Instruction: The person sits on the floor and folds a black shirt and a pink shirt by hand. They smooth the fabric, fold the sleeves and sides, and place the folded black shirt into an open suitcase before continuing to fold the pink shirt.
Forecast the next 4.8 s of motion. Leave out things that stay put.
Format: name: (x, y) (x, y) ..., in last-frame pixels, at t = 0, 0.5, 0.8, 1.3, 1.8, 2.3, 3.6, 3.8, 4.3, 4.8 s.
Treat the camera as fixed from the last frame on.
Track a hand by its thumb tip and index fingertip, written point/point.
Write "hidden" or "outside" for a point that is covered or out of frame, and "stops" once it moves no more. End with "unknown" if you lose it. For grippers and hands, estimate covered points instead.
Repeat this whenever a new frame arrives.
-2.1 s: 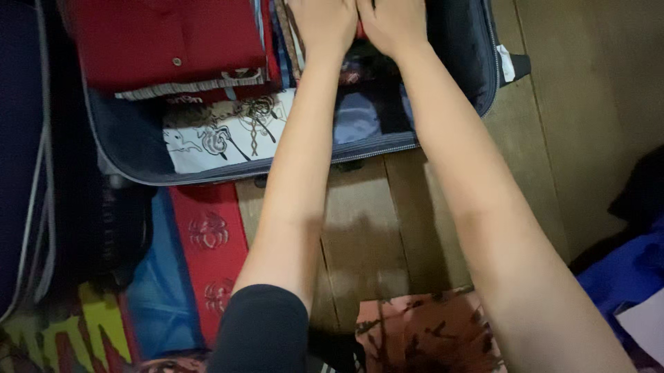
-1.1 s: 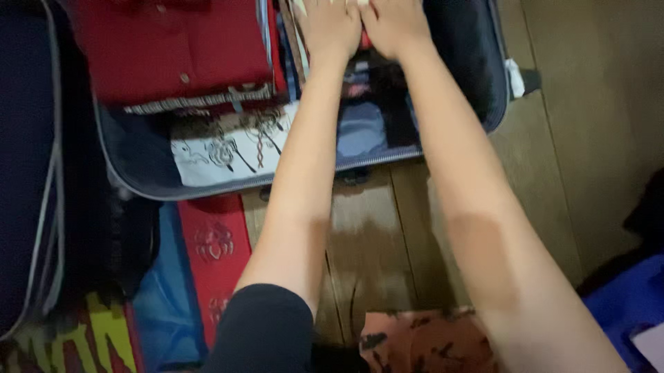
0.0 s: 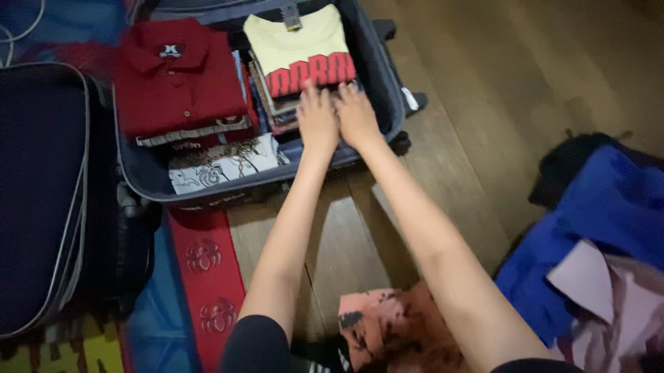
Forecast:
black shirt: hidden outside outside outside outside outside (342, 355) (366, 368) (398, 362) (395, 361)
left hand: (332, 106)/(322, 88) (374, 229)/(366, 213) (412, 310)/(410, 297) outside/(510, 366) outside outside (339, 372)/(333, 352) outside outside outside
right hand: (337, 107)/(335, 92) (371, 229)/(369, 211) (410, 312)/(409, 302) outside/(536, 370) outside outside outside outside outside outside

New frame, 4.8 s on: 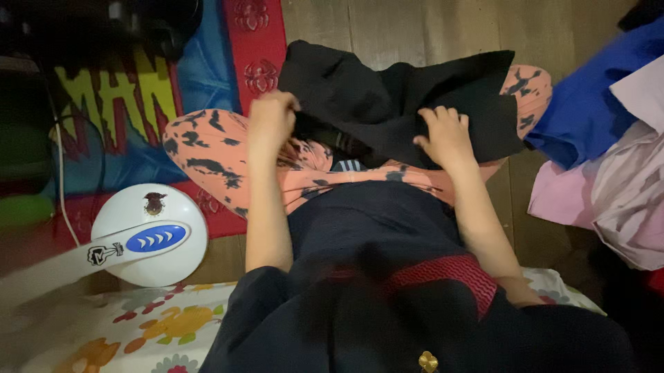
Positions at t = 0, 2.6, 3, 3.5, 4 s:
black shirt: (396, 104) (344, 17) (381, 89) (362, 81) (359, 68)
left hand: (289, 110)/(294, 100) (198, 107)/(194, 63) (307, 146)/(299, 117) (216, 88)/(200, 82) (231, 24)/outside
right hand: (415, 143)/(421, 113) (574, 41)/(566, 13) (492, 90)/(503, 72) (407, 98)/(412, 87) (395, 37)/(400, 27)

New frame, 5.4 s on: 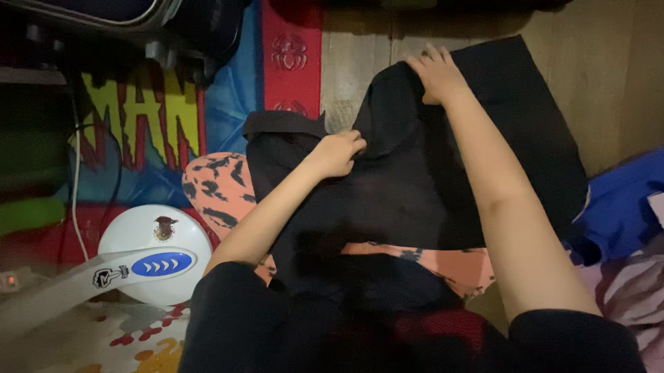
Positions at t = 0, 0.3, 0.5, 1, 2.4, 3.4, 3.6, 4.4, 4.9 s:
black shirt: (410, 161) (406, 164) (403, 157) (401, 125) (397, 98) (394, 78) (398, 77) (394, 95) (398, 105)
left hand: (351, 159)/(361, 145) (330, 154)/(321, 135) (284, 94)/(285, 86) (286, 56)/(255, 21) (336, 69)/(322, 41) (332, 36)/(312, 7) (300, 74)/(280, 49) (344, 135)/(341, 119) (348, 158)/(338, 137)
right hand: (429, 95)/(409, 54) (453, 79)/(455, 74) (509, 72)/(511, 63) (503, 30)/outside (435, 72)/(463, 47) (446, 47)/(470, 19) (431, 90)/(451, 58) (391, 154)/(401, 124) (466, 149)/(489, 144)

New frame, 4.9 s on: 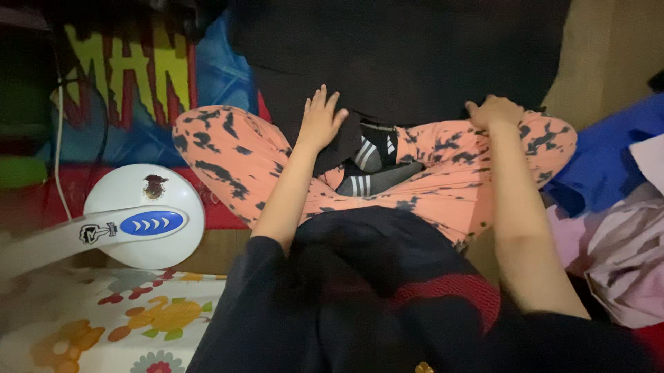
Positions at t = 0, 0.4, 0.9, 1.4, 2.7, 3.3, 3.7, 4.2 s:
black shirt: (399, 57) (405, 65) (403, 67) (406, 67) (416, 17) (404, 11) (404, 15) (400, 41)
left hand: (347, 113)/(337, 92) (363, 162)/(363, 124) (344, 129)/(349, 116) (292, 123)/(297, 118) unknown
right hand: (468, 106)/(491, 101) (411, 137)/(417, 115) (416, 133)/(418, 121) (452, 119)/(457, 111) (557, 16)/(564, 13) (537, 47)/(562, 46) (536, 58)/(555, 66) (539, 93)/(552, 96)

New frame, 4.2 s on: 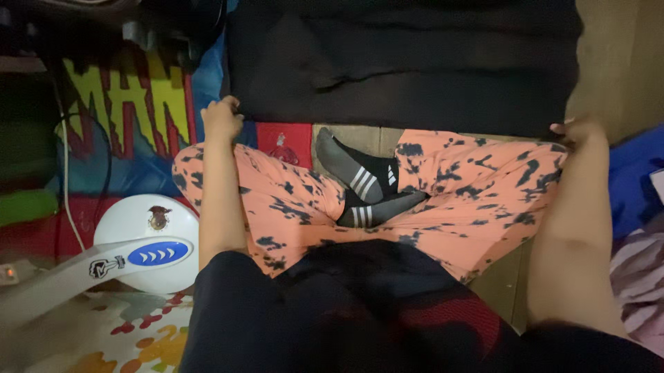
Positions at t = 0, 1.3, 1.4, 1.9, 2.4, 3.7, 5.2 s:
left hand: (241, 111)/(236, 102) (281, 54)/(258, 39) (279, 58)/(261, 49) (257, 33)/(249, 32) (245, 55)/(234, 49) (272, 86)/(263, 76) (376, 98)/(367, 70)
right hand: (548, 118)/(563, 120) (548, 88)/(569, 80) (550, 87)/(571, 80) (569, 81)/(583, 76) (558, 82)/(573, 82) (539, 87)/(575, 68) (479, 79)/(514, 51)

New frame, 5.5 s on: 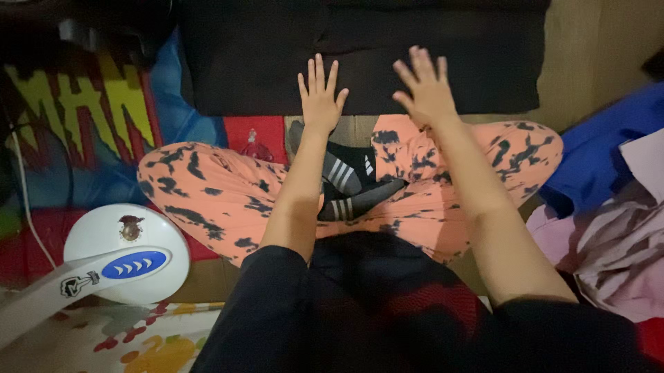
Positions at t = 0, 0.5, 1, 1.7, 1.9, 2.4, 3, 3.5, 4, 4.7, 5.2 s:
black shirt: (365, 57) (365, 58) (358, 59) (351, 59) (356, 60) (342, 69) (335, 63) (323, 64) (329, 64) (322, 76) (334, 77)
left hand: (346, 90)/(335, 61) (324, 96)/(315, 62) (258, 105)/(244, 74) (222, 109)/(222, 88) (222, 115)/(225, 94) (197, 120)/(191, 109) (214, 125)/(194, 115) (206, 125)/(195, 118) (208, 125)/(202, 122) (208, 120)/(194, 118) (205, 118)/(194, 116)
right hand: (396, 94)/(401, 59) (438, 73)/(465, 49) (380, 118)/(381, 82) (469, 104)/(477, 67) (483, 113)/(494, 75) (398, 66)/(403, 47) (302, 40)/(310, 28) (284, 18)/outside (246, 7)/outside (284, 47)/(277, 43) (315, 103)/(303, 100)

